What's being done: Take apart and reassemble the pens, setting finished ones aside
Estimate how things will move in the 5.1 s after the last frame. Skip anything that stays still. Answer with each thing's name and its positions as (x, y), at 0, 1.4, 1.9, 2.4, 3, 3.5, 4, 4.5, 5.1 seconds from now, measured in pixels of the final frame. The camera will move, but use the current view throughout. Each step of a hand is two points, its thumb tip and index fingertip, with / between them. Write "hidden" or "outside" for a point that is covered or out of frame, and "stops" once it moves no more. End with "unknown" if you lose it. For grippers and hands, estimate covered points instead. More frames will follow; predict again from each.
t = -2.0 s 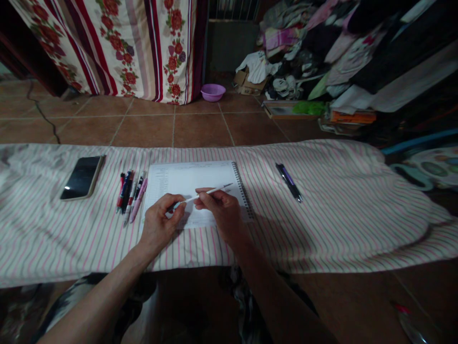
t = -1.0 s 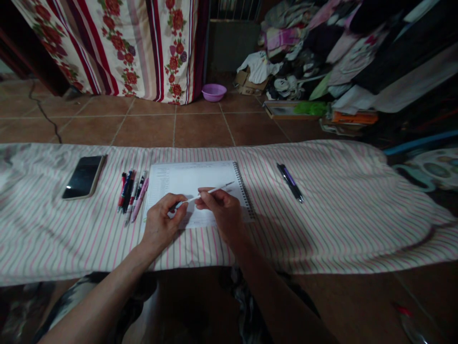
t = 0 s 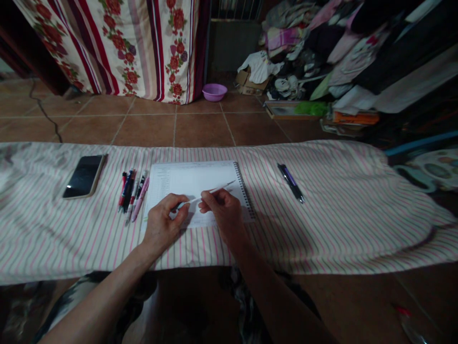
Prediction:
thin white ink refill: (210, 192) (211, 193) (211, 194) (210, 195) (209, 194) (207, 195) (207, 196) (195, 198) (196, 200)
right hand: (202, 191)/(204, 198) (200, 194)/(202, 196) (200, 194)/(202, 199) (201, 193)/(202, 198) (200, 194)/(201, 196) (199, 194)/(201, 196) (191, 200)/(192, 201) (201, 192)/(201, 189) (191, 200)/(190, 197)

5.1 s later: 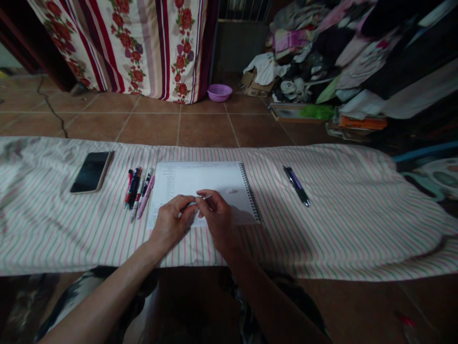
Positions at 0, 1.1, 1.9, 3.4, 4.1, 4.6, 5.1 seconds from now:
right hand: (197, 199)/(197, 197) (196, 198)/(197, 195) (193, 199)/(192, 197) (216, 192)/(214, 193) (215, 192)/(213, 195) (204, 195)/(202, 194) (201, 198)/(196, 197)

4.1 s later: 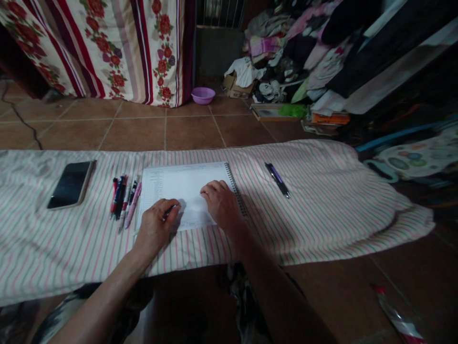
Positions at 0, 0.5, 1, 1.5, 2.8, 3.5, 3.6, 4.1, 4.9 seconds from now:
small metal pen spring: hidden (191, 195) (186, 199) (186, 201) (183, 204) (182, 204) (182, 204) (184, 206) hidden
right hand: (203, 193)/(201, 196) (192, 197)/(190, 196) (189, 200)/(185, 200) (188, 202)/(184, 202) (184, 206)/(184, 202) (186, 207)/(181, 205) stops

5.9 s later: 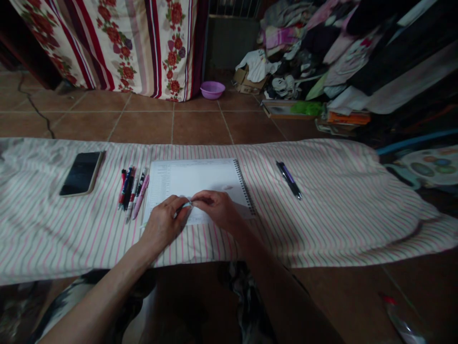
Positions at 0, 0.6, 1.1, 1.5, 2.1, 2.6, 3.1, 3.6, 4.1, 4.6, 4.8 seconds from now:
light blue pen barrel: (180, 208) (179, 204) (180, 203) (175, 204) (178, 196) (182, 193) (182, 193) (181, 194) (182, 194) stops
white pen tip cone: (229, 187) (229, 186) (229, 185) (222, 183) (208, 178) (203, 177) (202, 177) (197, 178) (196, 180) (194, 182) (194, 183)
left hand: (188, 206)/(191, 204) (185, 204)/(187, 201) (186, 203)/(187, 199) (180, 203)/(181, 200) (182, 194)/(183, 191) (186, 190)/(187, 187) (186, 190)/(187, 186) (187, 191)/(187, 186) stops
right hand: (195, 202)/(190, 202) (213, 188)/(210, 180) (230, 189)/(225, 183) (223, 184)/(219, 181) (208, 181)/(207, 175) (203, 178)/(201, 174) (202, 178)/(201, 174) (200, 178)/(199, 175) (198, 180)/(197, 177) (195, 184)/(194, 180) (194, 184)/(193, 180)

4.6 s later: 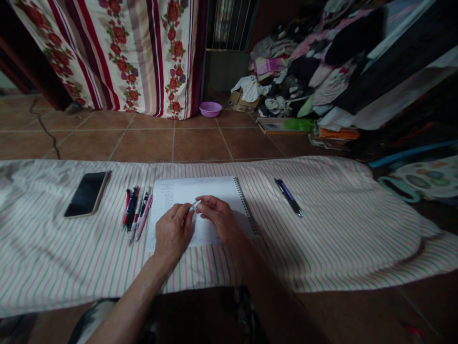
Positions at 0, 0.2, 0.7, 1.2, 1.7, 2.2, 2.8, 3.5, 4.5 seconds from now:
left hand: (191, 212)/(192, 207) (191, 212)/(193, 206) (190, 214)/(197, 205) (190, 214)/(195, 208) (190, 214)/(196, 209) (192, 215)/(197, 211) (195, 217)/(200, 212) (192, 215)/(197, 210) (195, 221)/(199, 216)
right hand: (197, 204)/(196, 199) (197, 205)/(196, 200) (197, 206)/(197, 201) (198, 209)/(198, 204) (197, 208)/(198, 206) (197, 207)/(201, 215) (201, 201)/(203, 216) (203, 210)/(198, 205) (200, 215)/(199, 216)

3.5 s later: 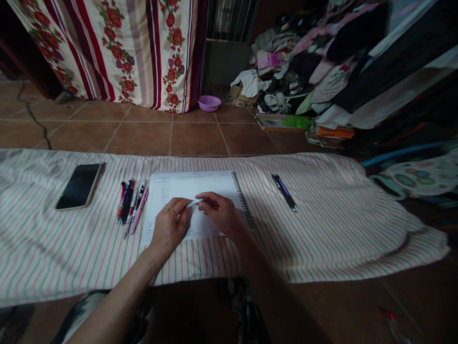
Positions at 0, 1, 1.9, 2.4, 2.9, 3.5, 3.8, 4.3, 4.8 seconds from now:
light blue pen barrel: (188, 206) (190, 212) (201, 240) (202, 233) (194, 229) (196, 232) (193, 232) (188, 227) (189, 229)
white pen tip cone: (199, 201) hidden hidden hidden hidden hidden hidden (200, 217) hidden
left hand: (189, 208)/(194, 203) (192, 214)/(196, 209) (203, 247)/(210, 240) (201, 241)/(210, 231) (197, 231)/(204, 224) (198, 235)/(204, 228) (198, 231)/(204, 227) (194, 226)/(197, 223) (193, 229)/(197, 224)
right hand: (200, 204)/(195, 199) (197, 209)/(196, 210) (205, 231)/(218, 248) (204, 220)/(212, 235) (204, 223)/(204, 222) (203, 219)/(211, 233) unknown

